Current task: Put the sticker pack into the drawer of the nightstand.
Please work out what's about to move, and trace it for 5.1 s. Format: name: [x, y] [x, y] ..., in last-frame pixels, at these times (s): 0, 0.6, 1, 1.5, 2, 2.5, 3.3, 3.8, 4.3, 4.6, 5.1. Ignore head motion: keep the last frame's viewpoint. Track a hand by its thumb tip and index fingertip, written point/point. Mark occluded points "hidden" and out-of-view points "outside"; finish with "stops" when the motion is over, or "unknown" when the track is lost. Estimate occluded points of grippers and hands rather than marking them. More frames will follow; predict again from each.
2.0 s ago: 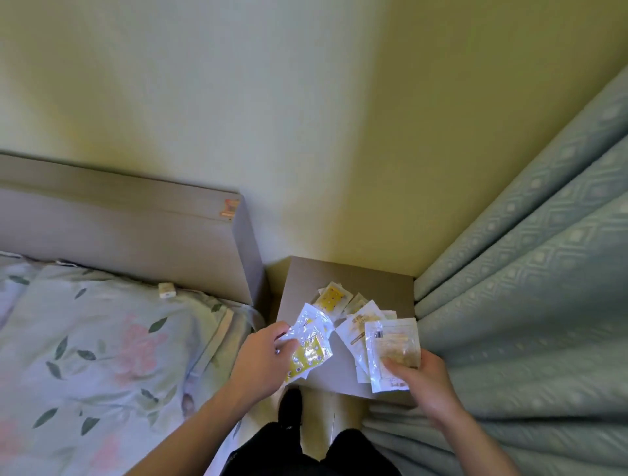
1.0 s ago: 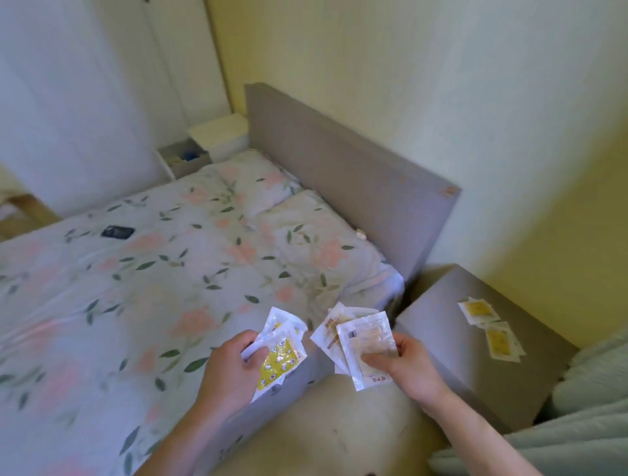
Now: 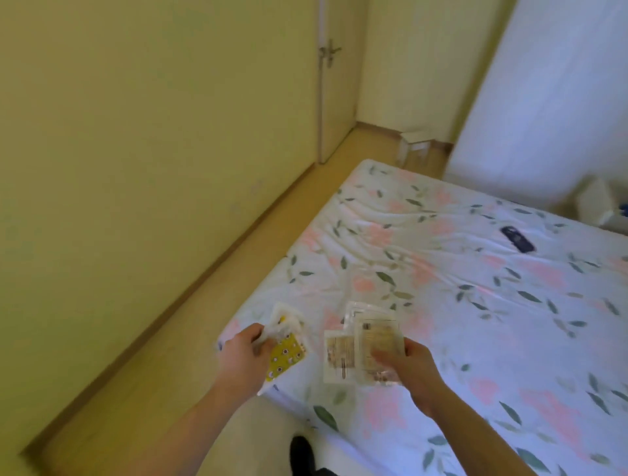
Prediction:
bunch of yellow sticker packs: [283, 348] [157, 235] [134, 175] [207, 123] [288, 88] [337, 68] [386, 42] [412, 42] [461, 52] [503, 55] [558, 68]
bunch of beige sticker packs: [366, 347] [224, 229] [196, 185] [256, 140] [324, 102] [364, 83] [410, 62] [427, 57] [468, 75] [510, 79] [567, 85]
left hand: [266, 344]/[261, 354] [144, 231]/[148, 229] [129, 169]/[129, 171] [203, 118]/[203, 120] [286, 84]/[287, 85] [338, 63]/[338, 64] [387, 38]/[387, 38] [413, 38]/[412, 40] [465, 49]/[462, 50] [508, 51]/[505, 53] [563, 64]/[558, 66]
right hand: [374, 356]/[373, 346] [227, 231]/[230, 225] [196, 189]/[201, 186] [255, 143]/[261, 142] [323, 105]/[328, 103] [362, 85]/[366, 85] [407, 61]/[411, 65] [425, 56]/[428, 60] [464, 73]/[467, 78] [507, 77]/[509, 83] [563, 84]/[565, 88]

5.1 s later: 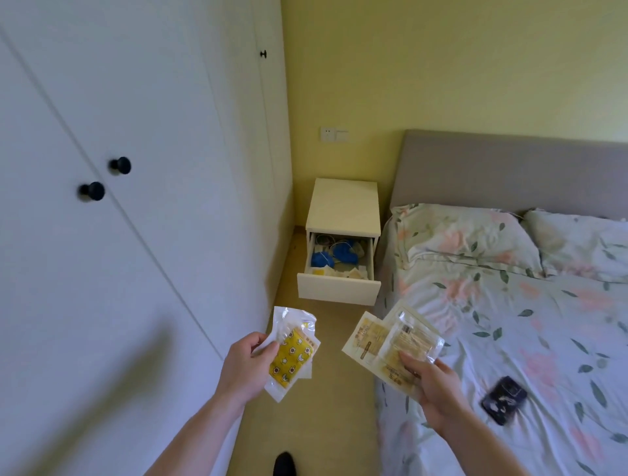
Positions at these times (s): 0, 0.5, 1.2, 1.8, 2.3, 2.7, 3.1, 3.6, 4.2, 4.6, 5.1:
bunch of yellow sticker packs: [291, 353] [312, 260] [324, 221] [323, 229] [325, 252] [326, 252] [324, 258] [333, 258] [329, 259] [328, 261] [335, 257]
bunch of beige sticker packs: [397, 347] [401, 278] [391, 221] [370, 224] [362, 248] [365, 249] [367, 252] [366, 254] stops
left hand: [276, 340]/[278, 350] [303, 253]/[303, 261] [315, 223]/[316, 228] [316, 232]/[312, 239] [319, 256]/[319, 259] [317, 259]/[317, 260] [313, 265]/[311, 265] [327, 272]/[329, 268] [320, 266]/[319, 266] [317, 266]/[323, 264] [326, 270]/[330, 266]
right hand: [400, 357]/[400, 351] [403, 282]/[409, 282] [394, 222]/[397, 222] [370, 226]/[375, 227] [363, 249]/[366, 249] [366, 252]/[368, 250] [367, 254]/[370, 252] [368, 257]/[370, 255] stops

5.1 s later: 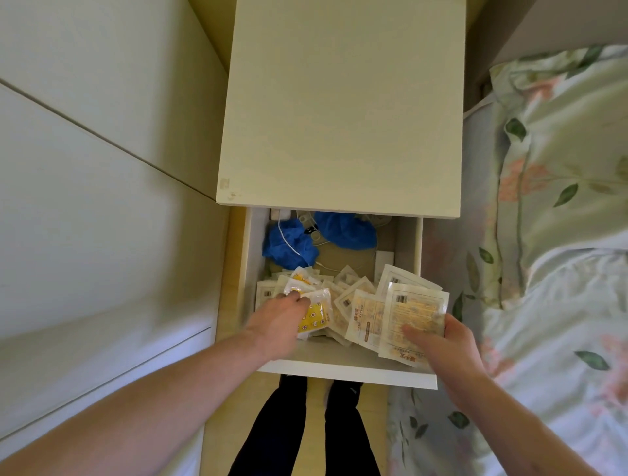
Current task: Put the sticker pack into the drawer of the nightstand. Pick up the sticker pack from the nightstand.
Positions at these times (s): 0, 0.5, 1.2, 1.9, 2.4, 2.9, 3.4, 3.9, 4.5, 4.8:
bunch of yellow sticker packs: [311, 312] [296, 299] [296, 299] [296, 299] [296, 299] hidden hidden hidden hidden hidden
bunch of beige sticker packs: [398, 317] [393, 329] [398, 328] [366, 315] [372, 321] [481, 474] hidden hidden hidden hidden
left hand: [292, 329]/[305, 306] [352, 319]/[355, 314] [358, 294]/[367, 289] [338, 305]/[352, 279] [330, 318]/[351, 289] outside/[437, 431] unknown
right hand: [404, 328]/[408, 312] [405, 343]/[401, 329] [419, 340]/[420, 331] [399, 333]/[382, 299] [406, 344]/[394, 305] outside unknown

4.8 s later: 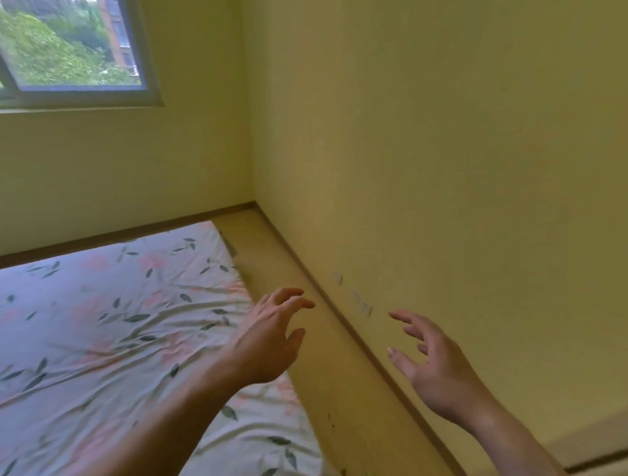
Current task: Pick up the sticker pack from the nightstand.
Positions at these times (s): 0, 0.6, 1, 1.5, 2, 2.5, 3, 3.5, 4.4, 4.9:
left hand: [306, 325]/[314, 298] [324, 253]/[318, 230] [264, 213]/[255, 195] [253, 146]/[249, 134] [216, 124]/[209, 114] [186, 108]/[179, 101] [160, 98]/[153, 93] [94, 102]/[82, 97] outside outside
right hand: [388, 347]/[388, 313] [384, 236]/[375, 216] [315, 188]/[305, 172] [282, 139]/[276, 126] [240, 115]/[232, 106] [210, 101]/[203, 93] [180, 95]/[173, 88] [104, 91]/[89, 85] outside outside

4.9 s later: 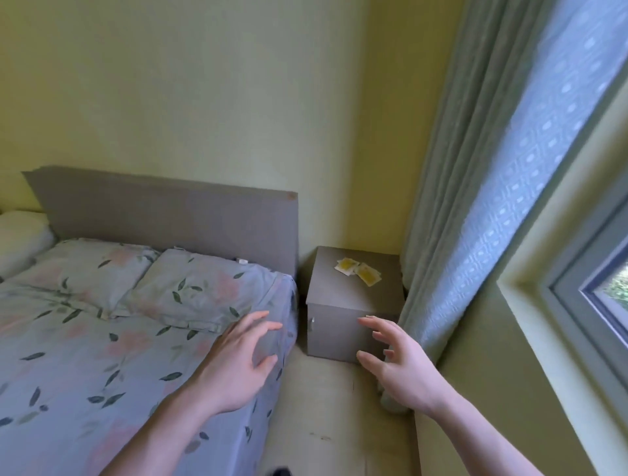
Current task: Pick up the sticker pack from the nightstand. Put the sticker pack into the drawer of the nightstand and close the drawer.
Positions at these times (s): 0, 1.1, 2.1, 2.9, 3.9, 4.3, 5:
small stack of yellow sticker packs: [346, 266] [346, 266] [348, 264] [332, 239] [285, 329] outside hidden
small stack of yellow sticker packs: [368, 275] [368, 275] [364, 275] [371, 252] [332, 307] outside hidden
left hand: [274, 352]/[282, 324] [333, 241]/[335, 237] [348, 267]/[342, 264] [331, 239]/[329, 242] [286, 342]/[276, 328] outside unknown
right hand: [359, 353]/[358, 320] [376, 248]/[377, 242] [361, 275]/[373, 276] [370, 255]/[375, 254] [340, 307]/[343, 308] outside unknown

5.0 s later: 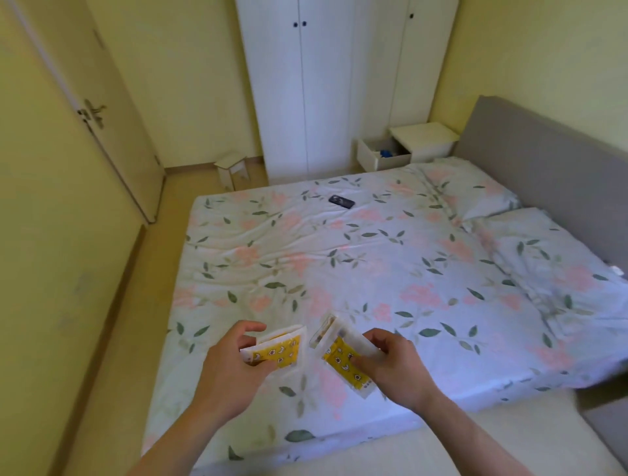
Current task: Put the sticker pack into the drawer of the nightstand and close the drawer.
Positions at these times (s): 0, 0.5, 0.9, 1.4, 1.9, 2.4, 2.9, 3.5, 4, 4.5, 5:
small stack of yellow sticker packs: [276, 351] [65, 303] outside [10, 208] [76, 138] [94, 110] [126, 99] [160, 79] [196, 79] [245, 76] [288, 72]
small stack of yellow sticker packs: [346, 358] [168, 312] [79, 309] [104, 252] [137, 169] [137, 140] [155, 131] [182, 99] [201, 92] [245, 91] [294, 84]
left hand: [274, 364]/[267, 332] [89, 321]/[83, 293] outside [42, 222]/[41, 201] [93, 155]/[94, 141] [105, 124]/[108, 113] [133, 111]/[136, 102] [165, 88]/[167, 83] [198, 85]/[202, 81] [246, 79]/[250, 76] [290, 75]/[291, 75]
right hand: [357, 360]/[360, 359] [171, 309]/[173, 309] [78, 313]/[76, 309] [97, 251]/[99, 248] [133, 167]/[134, 164] [133, 138]/[133, 136] [152, 129]/[154, 128] [181, 96]/[182, 95] [199, 91]/[200, 90] [244, 89]/[245, 92] [294, 82]/[293, 84]

